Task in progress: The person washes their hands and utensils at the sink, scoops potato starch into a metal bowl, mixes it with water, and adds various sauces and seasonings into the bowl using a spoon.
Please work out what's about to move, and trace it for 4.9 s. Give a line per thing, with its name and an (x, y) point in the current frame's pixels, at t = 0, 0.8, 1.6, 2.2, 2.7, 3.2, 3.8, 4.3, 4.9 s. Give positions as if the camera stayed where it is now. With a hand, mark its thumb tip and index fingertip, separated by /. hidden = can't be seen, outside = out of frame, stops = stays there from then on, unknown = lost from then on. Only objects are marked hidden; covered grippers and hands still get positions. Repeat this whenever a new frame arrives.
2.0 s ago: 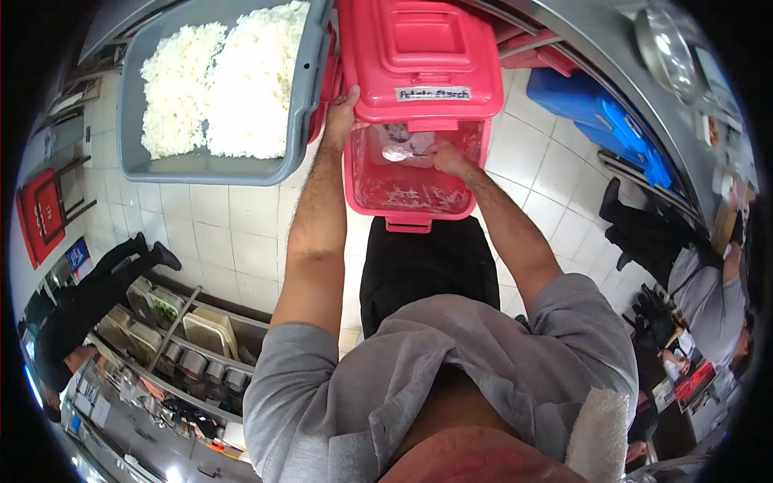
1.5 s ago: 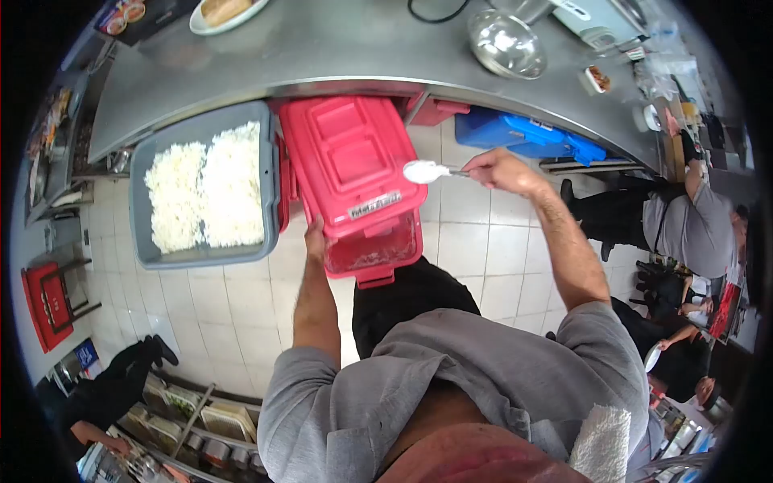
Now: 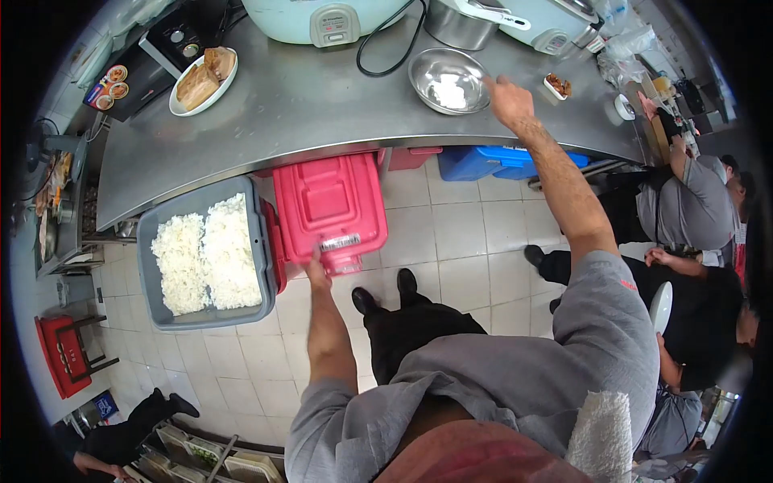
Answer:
pink plastic bin: (338, 256) (326, 215) (326, 215) hidden hidden hidden hidden hidden hidden
pink lid labeled Potato Starch: (329, 199) (321, 184) (321, 184) hidden hidden hidden hidden hidden hidden
steel mixing bowl: (451, 81) (447, 86) (183, 377) (129, 407) (89, 388) (59, 346) (42, 318) (32, 282) (33, 243)
metal spoon: (478, 76) (490, 77) (178, 366) (117, 394) (86, 384) (55, 337) (39, 314) (29, 279) (30, 239)
left hand: (321, 247)/(313, 248) (436, 116)/(421, 88) (203, 413)/(177, 395) (141, 422)/(136, 417) (96, 394)/(94, 393) (64, 355)/(63, 352) (46, 323)/(45, 324) (34, 289)/(33, 286) (32, 251)/(32, 246)
right hand: (497, 92)/(490, 81) (510, 96)/(503, 86) (190, 371)/(184, 358) (119, 396)/(117, 389) (87, 384)/(86, 380) (56, 339)/(58, 339) (39, 314)/(40, 314) (28, 279)/(29, 280) (29, 238)/(29, 239)

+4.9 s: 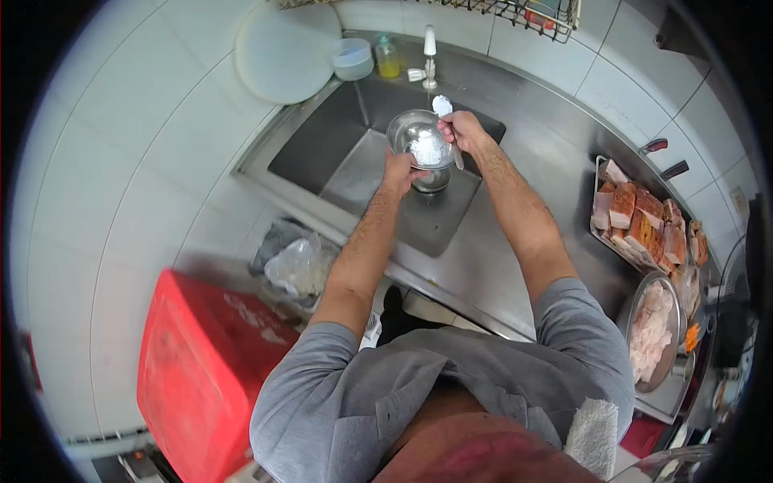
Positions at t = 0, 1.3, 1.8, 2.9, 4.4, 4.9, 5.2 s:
steel mixing bowl: (422, 139) (410, 100) (415, 98) (420, 104) (538, 445) outside outside
metal spoon: (451, 128) (437, 109) (439, 104) hidden (441, 480) (324, 482) outside
left hand: (416, 161)/(409, 142) (403, 115)/(400, 105) (408, 112)/(405, 101) (410, 117)/(415, 111) (528, 429)/(543, 430) outside outside
right hand: (442, 119)/(440, 122) (425, 83)/(426, 83) (422, 77)/(425, 80) (427, 84)/(428, 83) (436, 481)/(433, 480) outside/(329, 482) outside

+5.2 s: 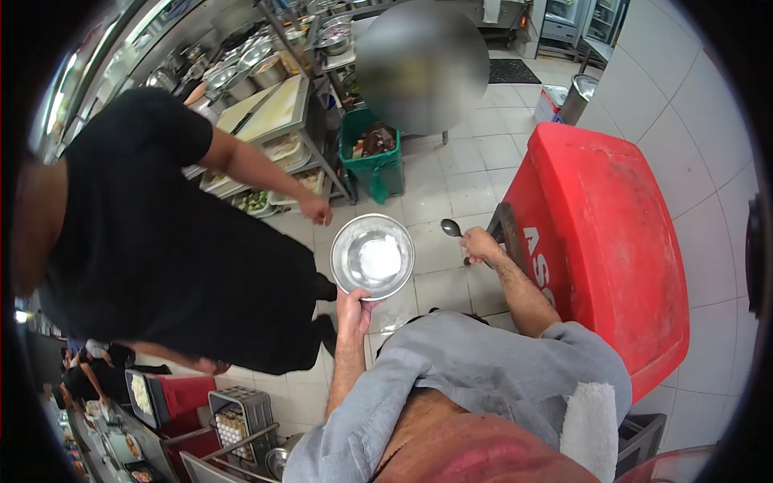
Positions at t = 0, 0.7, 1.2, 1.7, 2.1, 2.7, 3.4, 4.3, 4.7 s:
steel mixing bowl: (372, 256) (415, 80) (458, 32) (463, 10) outside outside outside outside outside
metal spoon: (461, 237) (493, 116) (541, 116) (522, 38) (544, 45) (509, 14) outside outside outside
left hand: (366, 294)/(354, 269) (403, 92)/(402, 84) (447, 37)/(448, 34) (460, 16)/(457, 14) (472, 4)/(469, 3) outside outside outside outside
right hand: (464, 242)/(464, 246) (490, 117)/(489, 118) (538, 117)/(537, 116) (525, 43)/(526, 44) (544, 47)/(545, 49) (515, 15)/(514, 16) outside outside outside

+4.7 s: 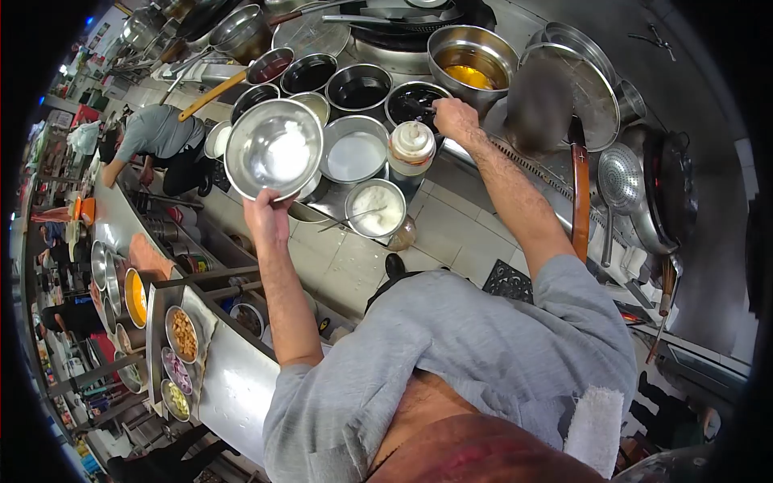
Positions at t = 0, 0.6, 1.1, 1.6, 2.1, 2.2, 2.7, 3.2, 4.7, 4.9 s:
steel mixing bowl: (274, 150) (319, 106) (360, 78) (314, 109) (237, 281) (240, 299) (284, 289) (309, 270) (301, 270) (276, 267)
metal spoon: (429, 109) (436, 105) (394, 61) (341, 117) (266, 303) (268, 319) (307, 311) (333, 287) (331, 279) (303, 274)
metal seasoning spoon: (353, 217) (353, 217) (353, 217) (353, 217) (373, 215) (377, 215) (401, 213) (404, 206) (407, 207) (387, 216)
left hand: (274, 193)/(256, 169) (311, 139)/(296, 114) (350, 109)/(337, 84) (312, 148)/(312, 131) (258, 315)/(251, 307) (261, 332)/(253, 320) (299, 319)/(286, 308) (320, 306)/(299, 284) (315, 302)/(293, 284) (291, 297)/(271, 279)
right hand: (443, 114)/(437, 109) (454, 113)/(450, 107) (434, 68)/(425, 59) (383, 105)/(369, 95) (340, 244)/(341, 234) (342, 244)/(347, 237) (416, 221)/(411, 217) (424, 204)/(415, 206) (423, 203)/(417, 206) (379, 236)/(382, 240)

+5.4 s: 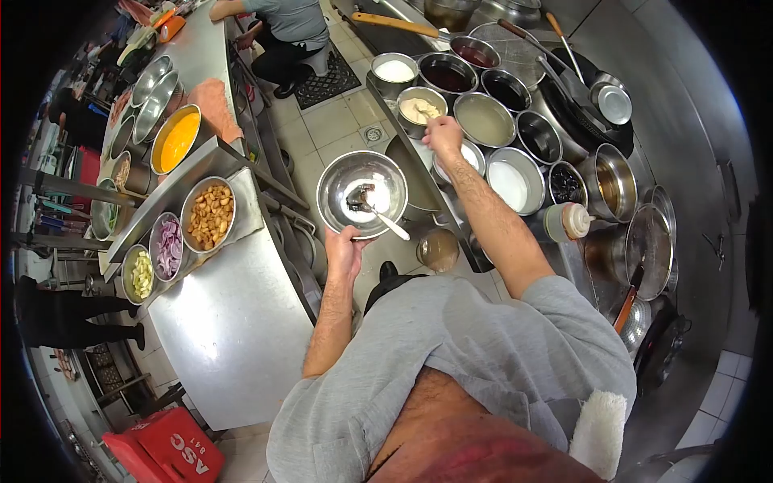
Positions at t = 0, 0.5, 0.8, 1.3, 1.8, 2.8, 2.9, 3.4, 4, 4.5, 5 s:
steel mixing bowl: (361, 194) (355, 183) (359, 172) (361, 160) (365, 145) (343, 147) (342, 143) (353, 118) (358, 132) (369, 137) (365, 153)
metal spoon: (384, 219) (377, 206) (380, 196) (381, 182) (385, 168) (364, 165) (365, 162) (374, 136) (381, 149) (390, 155) (394, 160)
metal seasoning spoon: (428, 118) (437, 110) (431, 111) (429, 110) (436, 108) (396, 76) (396, 76) (411, 65) (426, 104) (435, 108) (437, 115)
left hand: (359, 231)/(343, 204) (351, 219)/(337, 192) (354, 208)/(339, 180) (356, 193)/(343, 168) (360, 175)/(347, 151) (340, 176)/(326, 155) (340, 173)/(325, 152) (351, 144)/(337, 123) (355, 160)/(339, 138) (366, 167)/(350, 143) (366, 184)/(349, 160)
right hand: (429, 119)/(435, 118) (444, 108)/(442, 109) (444, 107)/(440, 111) (444, 109)/(437, 113) (463, 113)/(456, 112) (408, 73)/(403, 77) (411, 73)/(406, 76) (437, 72)/(430, 72) (440, 103)/(436, 107) (464, 113)/(458, 113) (458, 110)/(454, 106)

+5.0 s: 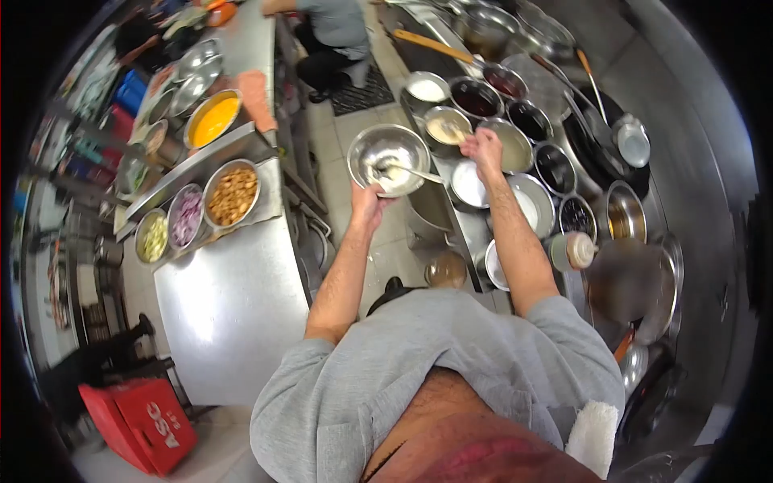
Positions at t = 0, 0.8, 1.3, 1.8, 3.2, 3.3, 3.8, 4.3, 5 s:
steel mixing bowl: (388, 161) (300, 416) (252, 480) (195, 468) (87, 301) (86, 288) (93, 232) (104, 179) (116, 141)
metal spoon: (414, 171) (327, 402) (269, 474) (213, 475) (92, 310) (90, 296) (95, 240) (104, 185) (116, 146)
metal seasoning spoon: (459, 134) (473, 181) hidden hidden hidden hidden hidden hidden hidden
left hand: (385, 189)/(372, 165) (326, 440)/(301, 425) outside (214, 481)/(208, 476) (88, 314)/(88, 307) (85, 302)/(87, 298) (81, 242)/(86, 242) (110, 253)/(110, 252) (112, 168)/(113, 169)
right hand: (480, 133)/(477, 129) (403, 241)/(404, 227) (239, 443)/(239, 439) (181, 425)/(182, 422) (91, 304)/(93, 291) (88, 290)/(90, 279) (94, 237)/(98, 228) (103, 184)/(108, 178) (115, 144)/(119, 141)

